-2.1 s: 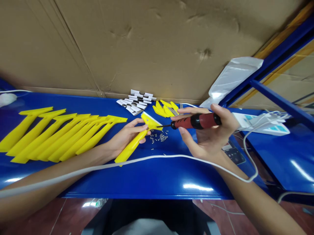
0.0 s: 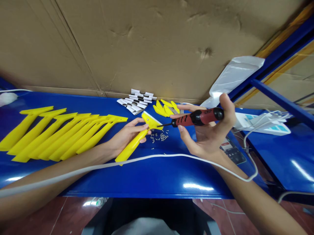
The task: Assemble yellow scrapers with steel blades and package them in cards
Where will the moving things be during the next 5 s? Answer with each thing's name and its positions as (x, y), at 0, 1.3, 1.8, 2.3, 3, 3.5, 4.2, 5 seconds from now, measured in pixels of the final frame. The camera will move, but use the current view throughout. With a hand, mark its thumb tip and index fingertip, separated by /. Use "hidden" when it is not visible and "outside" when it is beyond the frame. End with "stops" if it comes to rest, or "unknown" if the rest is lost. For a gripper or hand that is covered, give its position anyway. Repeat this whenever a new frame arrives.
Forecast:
red and black screwdriver: (191, 119) (191, 121) (190, 119) (191, 119) (190, 120) (192, 118) (201, 108) (193, 115)
right hand: (173, 134)/(225, 98) (172, 134)/(216, 110) (175, 135)/(220, 104) (177, 133)/(220, 102) (174, 135)/(216, 107) (175, 133)/(219, 104) (195, 110)/(233, 89) (182, 121)/(221, 98)

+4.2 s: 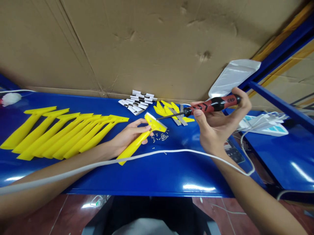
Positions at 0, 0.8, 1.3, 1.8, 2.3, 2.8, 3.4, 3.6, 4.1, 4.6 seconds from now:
red and black screwdriver: (200, 108) (192, 114) (178, 111) (164, 102) (170, 103) (168, 101) stops
right hand: (194, 110)/(230, 90) (181, 121)/(218, 99) (168, 121)/(184, 101) (165, 112)/(163, 101) (174, 109)/(165, 100) (164, 110)/(158, 90) (166, 109)/(162, 98) (165, 114)/(159, 97) (166, 114)/(154, 97) (165, 114)/(159, 101)

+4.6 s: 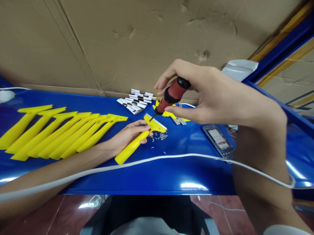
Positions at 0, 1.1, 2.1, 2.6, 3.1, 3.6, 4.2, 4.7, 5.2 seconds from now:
right hand: (165, 113)/(159, 100) (163, 114)/(156, 103) (162, 112)/(158, 101) (163, 112)/(154, 95) (162, 113)/(151, 96) (163, 113)/(157, 101) (163, 112)/(156, 99) (164, 114)/(153, 100) (162, 114)/(152, 94)

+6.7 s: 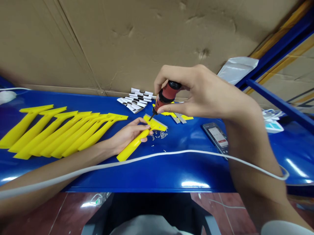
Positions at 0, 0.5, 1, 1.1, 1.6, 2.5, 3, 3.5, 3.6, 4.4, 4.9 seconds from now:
yellow scraper with steel blade: (142, 135) (142, 135) (142, 134) (143, 133) (142, 123) (157, 116) (151, 114) stops
red and black screwdriver: (163, 99) (165, 101) (169, 106) (173, 108) (180, 107) (192, 113) (187, 115) (187, 115) (187, 116) (186, 115) (190, 114)
left hand: (152, 126)/(148, 123) (152, 128)/(147, 123) (152, 128)/(146, 121) (151, 126)/(145, 119) (146, 116)/(143, 110) (156, 129)/(156, 124) (146, 120)/(149, 122) (147, 119)/(156, 123) (148, 120)/(156, 124) (152, 124)/(150, 119) (148, 125)/(151, 111)
right hand: (159, 113)/(157, 99) (159, 111)/(165, 98) (169, 114)/(175, 102) (174, 115)/(179, 104) (171, 116)/(179, 119) (181, 101)/(188, 117) (177, 103)/(182, 119) (174, 105)/(182, 121) (174, 105)/(182, 121) (173, 106)/(176, 115) (181, 103)/(179, 114)

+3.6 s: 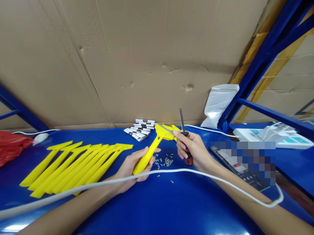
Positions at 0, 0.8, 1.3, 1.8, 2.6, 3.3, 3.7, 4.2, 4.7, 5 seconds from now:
yellow scraper with steel blade: (156, 144) (155, 141) (154, 142) (153, 139) (164, 126) (173, 119) (174, 119) (179, 115) (168, 125) (166, 128)
red and black screwdriver: (186, 140) (185, 140) (187, 139) (187, 139) (195, 132) (201, 128) (203, 127) (207, 127) (199, 130) (198, 130)
black and white packaging card: hidden hidden hidden hidden hidden hidden hidden (139, 137) (141, 142) (136, 142)
left hand: (151, 148)/(159, 151) (154, 151)/(153, 146) (151, 152)/(153, 139) (145, 146)/(150, 137) (138, 117)/(137, 119) (143, 121)/(144, 121) (144, 119)/(144, 120) (137, 127)/(128, 126) (139, 132)/(137, 128) (134, 127)/(135, 127)
right hand: (172, 131)/(183, 146) (170, 133)/(177, 141) (176, 130)/(179, 139) (172, 133)/(184, 144) (184, 121)/(183, 129) (192, 116)/(190, 124) (194, 115)/(192, 123) (197, 114)/(197, 125) (188, 120)/(189, 128) (186, 122)/(188, 131)

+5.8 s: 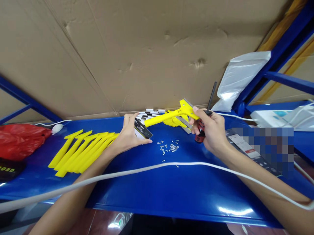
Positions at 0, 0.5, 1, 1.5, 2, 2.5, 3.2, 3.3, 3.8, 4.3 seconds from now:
yellow scraper with steel blade: (169, 116) (168, 116) (166, 117) (160, 123) (159, 121) (162, 115) (178, 117) (197, 122) (177, 112) (155, 125)
red and black screwdriver: (206, 117) (206, 117) (203, 117) (194, 123) (193, 127) (210, 118) (231, 169) (237, 170) (242, 174) (231, 179)
black and white packaging card: (142, 130) (143, 129) (138, 123) (140, 129) (133, 122) (143, 126) (160, 147) (164, 149) (161, 136) (160, 132)
left hand: (151, 141)/(141, 112) (151, 139)/(141, 108) (150, 135)/(132, 103) (155, 150)/(136, 103) (133, 120)/(120, 105) (141, 118)/(146, 117) (160, 170)/(163, 168) (165, 173)/(169, 172) (163, 153)/(169, 149) (167, 151)/(169, 138)
right hand: (192, 106)/(194, 118) (191, 106)/(195, 119) (189, 109)/(191, 120) (181, 116)/(183, 127) (179, 119)/(178, 128) (191, 110)/(190, 116) (223, 165)/(232, 167) (230, 169)/(238, 170) (240, 175)/(246, 175) (226, 179)/(234, 181)

